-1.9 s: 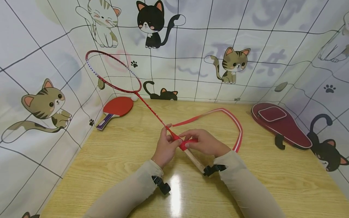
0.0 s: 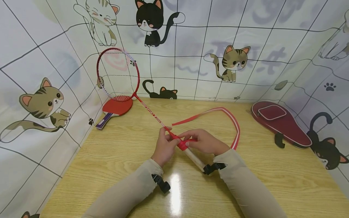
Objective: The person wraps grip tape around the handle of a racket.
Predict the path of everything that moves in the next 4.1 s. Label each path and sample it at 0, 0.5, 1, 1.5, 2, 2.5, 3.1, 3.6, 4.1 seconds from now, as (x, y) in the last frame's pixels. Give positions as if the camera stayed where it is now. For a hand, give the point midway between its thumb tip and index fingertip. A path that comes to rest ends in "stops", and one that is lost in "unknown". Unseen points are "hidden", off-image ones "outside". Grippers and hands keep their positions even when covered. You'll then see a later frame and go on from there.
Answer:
red grip tape: (238, 127) (238, 127) (237, 129) (235, 130) (235, 130) (233, 131) (232, 131) (230, 132) (230, 133)

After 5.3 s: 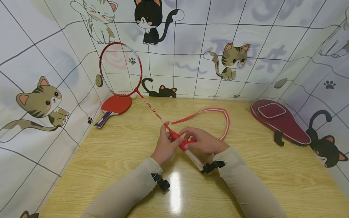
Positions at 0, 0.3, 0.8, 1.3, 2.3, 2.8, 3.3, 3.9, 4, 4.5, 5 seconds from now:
red grip tape: (227, 130) (227, 131) (226, 131) (224, 131) (222, 131) (221, 131) (221, 131) (219, 131) stops

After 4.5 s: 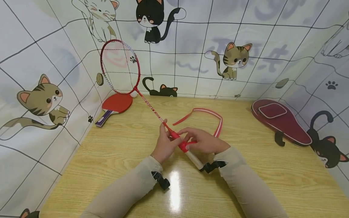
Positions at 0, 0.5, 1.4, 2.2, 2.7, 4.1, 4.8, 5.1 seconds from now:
red grip tape: (218, 131) (218, 131) (215, 131) (214, 131) (213, 132) (211, 130) stops

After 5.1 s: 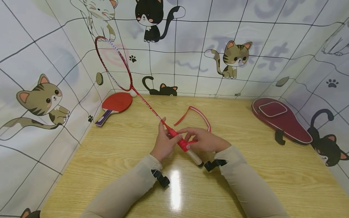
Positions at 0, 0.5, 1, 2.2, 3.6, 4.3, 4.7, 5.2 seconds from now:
red grip tape: (209, 130) (208, 128) (207, 128) (204, 127) (201, 126) (199, 126) stops

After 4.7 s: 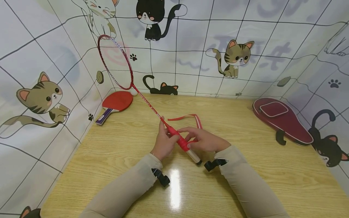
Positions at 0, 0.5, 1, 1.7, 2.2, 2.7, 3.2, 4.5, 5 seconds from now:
red grip tape: (200, 125) (198, 125) (195, 125) (186, 144) stops

